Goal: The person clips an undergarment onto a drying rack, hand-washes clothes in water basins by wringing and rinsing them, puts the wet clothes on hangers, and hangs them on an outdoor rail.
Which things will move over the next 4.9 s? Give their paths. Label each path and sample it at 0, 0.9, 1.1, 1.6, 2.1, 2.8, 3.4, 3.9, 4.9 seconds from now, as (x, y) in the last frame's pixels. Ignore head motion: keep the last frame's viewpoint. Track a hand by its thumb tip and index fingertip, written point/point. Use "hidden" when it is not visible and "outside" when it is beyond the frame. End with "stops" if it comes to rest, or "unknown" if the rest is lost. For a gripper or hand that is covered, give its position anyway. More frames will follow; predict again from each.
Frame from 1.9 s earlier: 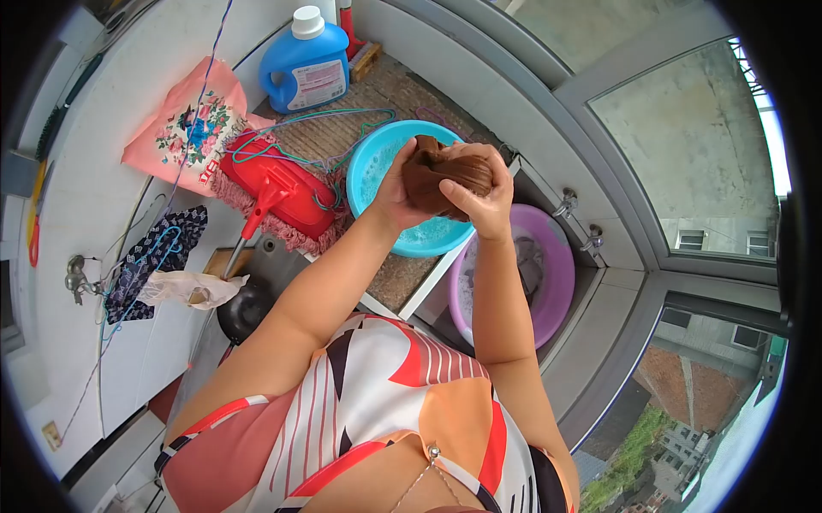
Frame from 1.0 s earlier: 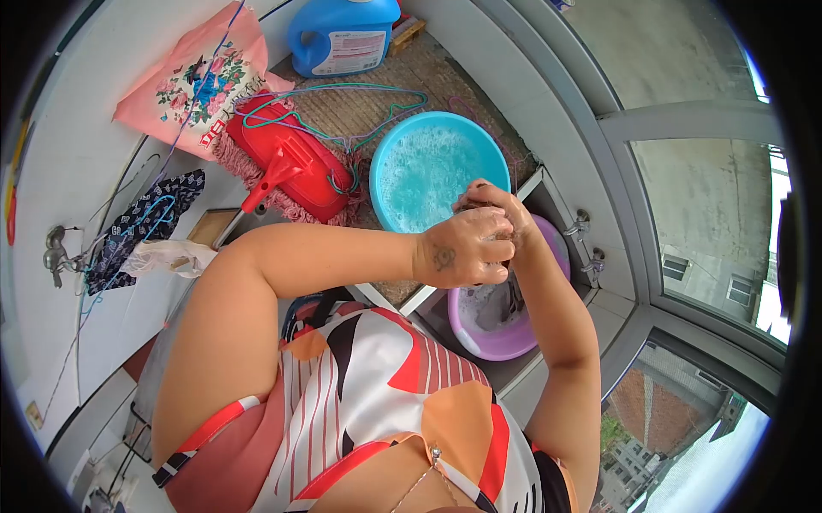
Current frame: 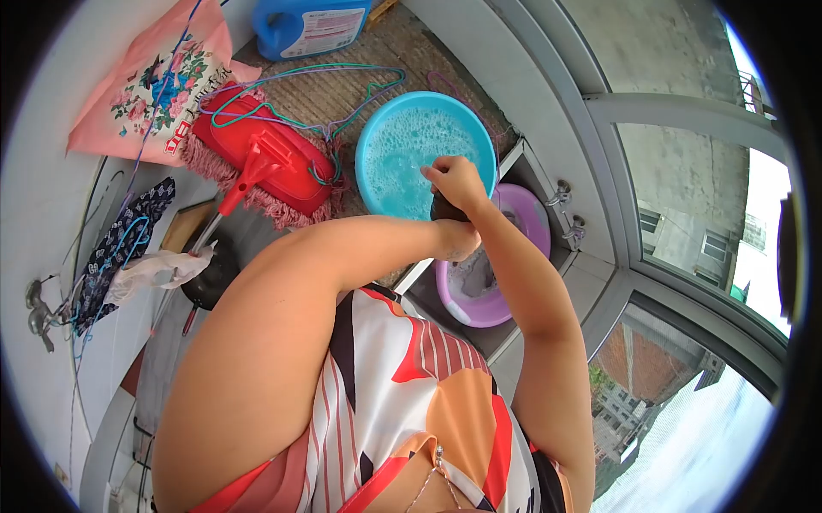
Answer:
brown T-shirt: (447, 208) (306, 167) (170, 178) (172, 209) (238, 251) (363, 439) (279, 511) outside outside
purple wire hanger: (306, 100) (306, 100) (306, 100) (321, 77) (291, 68) (392, 347) (242, 502) outside outside
green wire hanger: (312, 95) (312, 95) (312, 95) (298, 111) (297, 83) (297, 83) hidden hidden hidden
left hand: (455, 247)/(465, 238) (313, 150)/(300, 142) (139, 174)/(129, 171) (121, 207)/(119, 193) (180, 221)/(181, 195) (292, 453)/(309, 444) (213, 505)/(208, 506) outside outside
right hand: (424, 172)/(432, 181) (340, 117)/(340, 117) (329, 122)/(327, 123) (319, 93)/(303, 86) (405, 93)/(398, 79) (420, 428)/(405, 399) outside outside outside

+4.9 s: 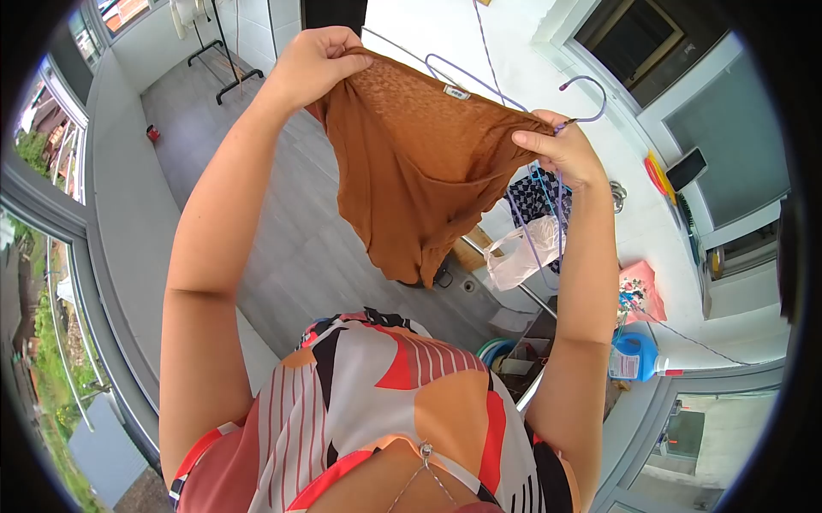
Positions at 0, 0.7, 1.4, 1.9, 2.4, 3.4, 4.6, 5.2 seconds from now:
brown T-shirt: (411, 167) (291, 109) (185, 109) (207, 91) (212, 95) (144, 46) (149, 77) (129, 88)
purple wire hanger: (520, 141) (413, 93) (299, 46) (279, 55) (269, 42) (164, 36) (159, 57) (132, 70)
left hand: (365, 60)/(360, 64) (213, 40)/(216, 37) (123, 69)/(125, 63) (156, 100)/(160, 97) (162, 99)/(165, 95) (121, 32)/(131, 26) (122, 94)/(121, 89) (105, 86)/(103, 85)
right hand: (516, 127)/(521, 132) (394, 61)/(398, 53) (261, 28)/(272, 27) (259, 30)/(262, 30) (252, 44)/(250, 43) (184, 24)/(180, 38) (153, 44)/(165, 43) (161, 46)/(160, 46)

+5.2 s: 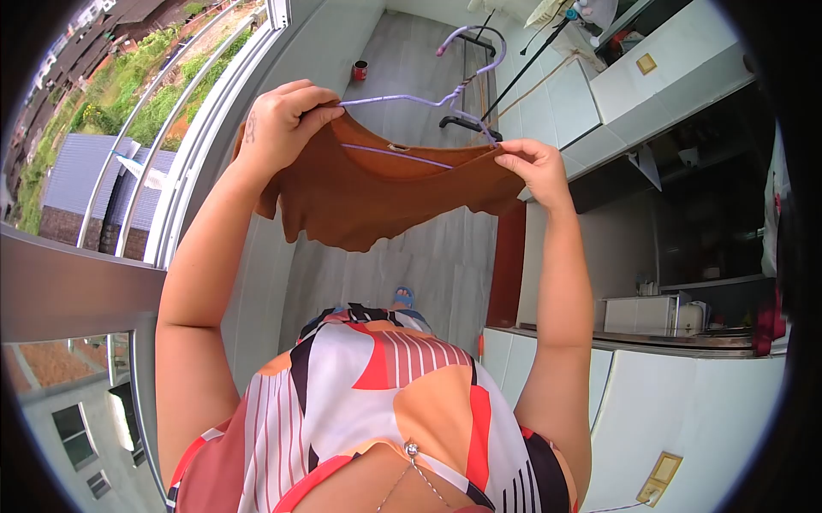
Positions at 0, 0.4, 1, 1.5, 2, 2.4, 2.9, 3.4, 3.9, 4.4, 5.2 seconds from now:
brown T-shirt: (379, 190) (402, 110) (433, 43) (403, 77) (372, 39) (361, 32) (378, 48) (405, 43) (386, 52) (385, 55) (387, 44)
purple wire hanger: (417, 128) (404, 53) (428, 3) (408, 32) (414, 5) (411, 0) (414, 5) (412, 1) (381, 2) (367, 4) outside
left hand: (335, 110)/(331, 100) (324, 45)/(324, 35) (349, 4)/outside (340, 33)/(343, 22) (293, 29)/(278, 12) (266, 18)/(268, 16) (318, 11)/(314, 11) (360, 3)/(352, 0) outside (301, 1)/outside (277, 29)/(277, 26)
right hand: (501, 157)/(500, 147) (501, 91)/(499, 73) (494, 14)/(481, 6) (410, 8)/(408, 19) outside outside outside outside (479, 29)/(475, 23) (481, 23)/(482, 19) outside

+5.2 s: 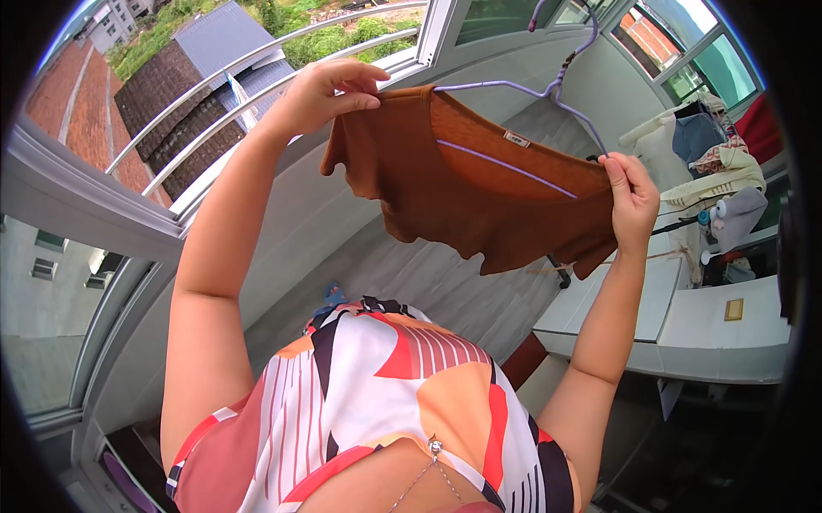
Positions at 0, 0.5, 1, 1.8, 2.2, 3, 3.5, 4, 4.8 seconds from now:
brown T-shirt: (475, 192) (461, 199) (461, 188) (495, 194) (459, 188) outside (174, 17) (140, 66) (239, 5)
purple wire hanger: (527, 128) (537, 138) (555, 141) (542, 141) (523, 132) hidden hidden hidden outside
left hand: (371, 96)/(373, 91) (368, 86)/(372, 83) (335, 90)/(346, 83) (413, 103)/(412, 92) (424, 102)/(422, 89) (332, 111)/(325, 57) (233, 149)/(226, 138) (201, 174)/(196, 173) (200, 174)/(198, 175)
right hand: (608, 160)/(607, 159) (616, 174)/(613, 172) (631, 182)/(625, 179) (597, 195)/(600, 180) (585, 172)/(586, 166) unknown

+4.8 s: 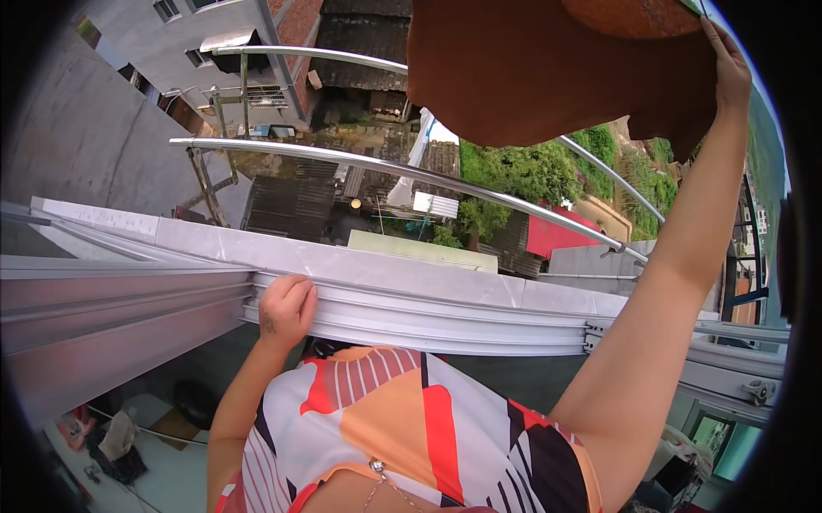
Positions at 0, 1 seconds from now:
brown T-shirt: (552, 71) (493, 162)

